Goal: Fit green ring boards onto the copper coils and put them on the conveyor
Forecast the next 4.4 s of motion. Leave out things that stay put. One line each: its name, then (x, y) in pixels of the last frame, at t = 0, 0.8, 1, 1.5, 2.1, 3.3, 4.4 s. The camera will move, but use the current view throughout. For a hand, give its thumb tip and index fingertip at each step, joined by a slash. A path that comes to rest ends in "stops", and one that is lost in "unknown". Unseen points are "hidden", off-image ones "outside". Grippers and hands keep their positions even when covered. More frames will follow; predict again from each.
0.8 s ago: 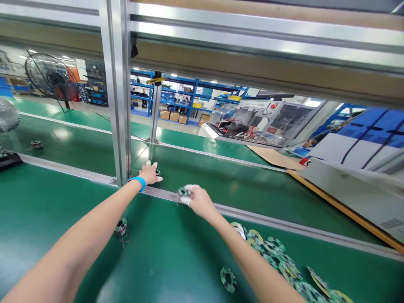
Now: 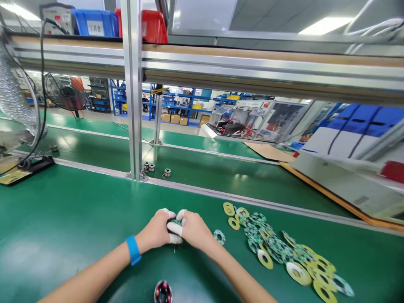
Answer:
copper coil: (175, 229) (173, 237) (172, 242) (167, 234) (170, 229) (174, 233) (172, 233)
green ring board: (175, 224) (178, 231) (179, 238) (194, 215) (193, 212) (194, 212) (187, 223)
left hand: (179, 239)/(176, 226) (181, 252)/(174, 238) (179, 259)/(174, 244) (172, 254)/(181, 228) (171, 233)/(165, 236) (175, 229)/(170, 220) (181, 248)/(173, 231)
right hand: (173, 224)/(177, 224) (173, 238)/(176, 241) (172, 244)/(174, 246) (194, 215)/(199, 215) (175, 223)/(173, 225) (191, 210)/(187, 207) (186, 229)/(184, 222)

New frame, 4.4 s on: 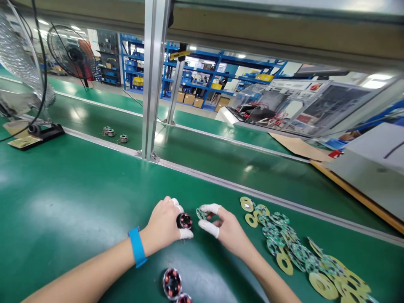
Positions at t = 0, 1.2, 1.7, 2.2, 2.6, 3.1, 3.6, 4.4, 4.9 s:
copper coil: (184, 221) (184, 220) (184, 222) (191, 225) (197, 225) (198, 222) (198, 207) (201, 209) (200, 212)
green ring board: (202, 214) (188, 219) (188, 220) (189, 222) (193, 222) (193, 221) (194, 213) (197, 212) (197, 213)
left hand: (192, 237)/(183, 217) (194, 233)/(180, 222) (194, 232)/(180, 224) (180, 228)/(188, 220) (186, 231)/(182, 239) (183, 230)/(189, 211) (193, 233)/(184, 227) (185, 230)/(185, 240) (185, 236)/(187, 238)
right hand: (199, 220)/(197, 211) (189, 228)/(182, 216) (186, 229)/(182, 218) (192, 230)/(184, 214) (193, 231)/(183, 216) (192, 231)/(184, 212) (191, 229)/(187, 219) (191, 230)/(189, 219) (194, 233)/(189, 218)

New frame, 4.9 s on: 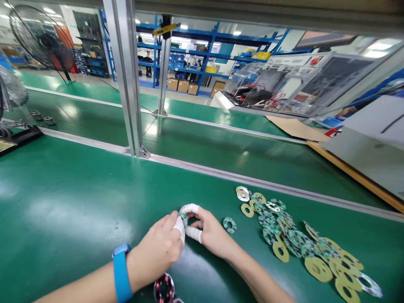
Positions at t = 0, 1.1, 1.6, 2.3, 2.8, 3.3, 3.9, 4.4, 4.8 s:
copper coil: (183, 221) (173, 236) (172, 150) (160, 151) stops
green ring board: (183, 219) (174, 232) (172, 147) (160, 147) stops
copper coil: (164, 288) (164, 288) (172, 265) (177, 226) (181, 215) (181, 214) (183, 219) stops
left hand: (177, 237)/(180, 237) (187, 230)/(185, 217) (176, 153)/(173, 145) (169, 232)/(189, 203) (181, 228)/(185, 202) (179, 228)/(184, 208) (183, 210)/(178, 211) stops
right hand: (187, 232)/(181, 216) (190, 216)/(188, 219) (171, 292)/(157, 276) (181, 246)/(182, 223) (191, 219)/(184, 212) (191, 209)/(188, 212) (186, 212)/(188, 215) (188, 213)/(189, 217) (183, 220)/(187, 213)

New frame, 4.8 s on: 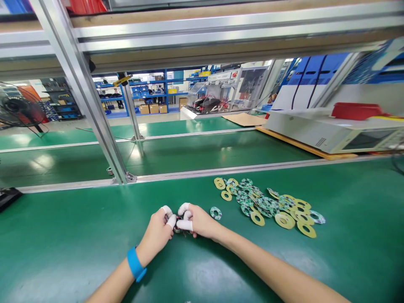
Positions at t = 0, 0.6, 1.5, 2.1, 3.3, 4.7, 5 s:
green ring board: (216, 214) hidden hidden (184, 207) (180, 224) stops
left hand: (174, 216)/(173, 221) (177, 218)/(175, 223) (179, 233)/(185, 219) (179, 210)/(179, 221) (186, 230)/(173, 228) (183, 233)/(176, 229) (187, 238)/(177, 229)
right hand: (177, 224)/(180, 217) (190, 225)/(180, 225) (192, 226)/(184, 223) (186, 206)/(183, 203) (181, 231)/(179, 219) (180, 231)/(178, 222) (183, 233)/(177, 218)

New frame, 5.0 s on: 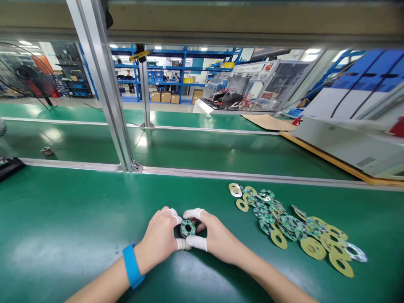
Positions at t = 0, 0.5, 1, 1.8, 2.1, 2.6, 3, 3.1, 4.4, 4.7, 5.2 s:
copper coil: (187, 230) (188, 232) (187, 232) (191, 231) (191, 232) (189, 234) (185, 238) (185, 238) (148, 166) stops
green ring board: (187, 228) (188, 229) (188, 229) (191, 229) (191, 229) (189, 232) (186, 236) (185, 236) (148, 162) stops
copper coil: hidden hidden hidden hidden hidden hidden outside outside hidden (190, 224) (187, 225)
left hand: (193, 245)/(181, 231) (176, 234)/(189, 225) (195, 245)/(191, 232) (187, 248)/(191, 246) (186, 245)/(188, 248) (185, 236)/(192, 222) (197, 247)/(193, 236) (197, 247)/(192, 237) (171, 195)/(174, 180) (183, 241)/(187, 199) (190, 238)/(194, 209)
right hand: (189, 240)/(184, 221) (193, 239)/(185, 222) (193, 223)/(193, 227) (195, 240)/(188, 227) (194, 240)/(187, 227) (201, 222)/(196, 217) (194, 226)/(193, 231) (195, 226)/(193, 231) unknown

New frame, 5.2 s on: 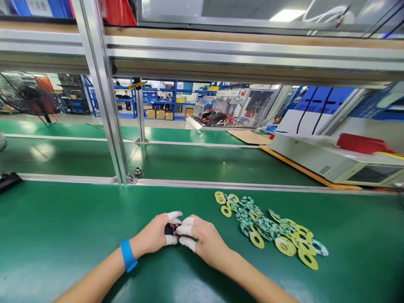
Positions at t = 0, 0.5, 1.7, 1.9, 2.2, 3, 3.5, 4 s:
green ring board: (220, 197) (220, 197) (220, 197) (220, 197) (216, 200) (202, 205) (185, 217) (185, 217)
left hand: (179, 242)/(183, 215) (178, 239)/(185, 226) (172, 219)/(170, 227) (175, 216)/(169, 227) (174, 215)/(170, 225) (174, 215)/(173, 224) (178, 221)/(177, 234) (183, 234)/(180, 228)
right hand: (181, 237)/(177, 236) (177, 265)/(179, 271) (204, 200)/(201, 199) (219, 196)/(219, 191) (216, 199)/(213, 195) (204, 211)/(200, 204) (191, 222)/(180, 210) (186, 226)/(183, 215)

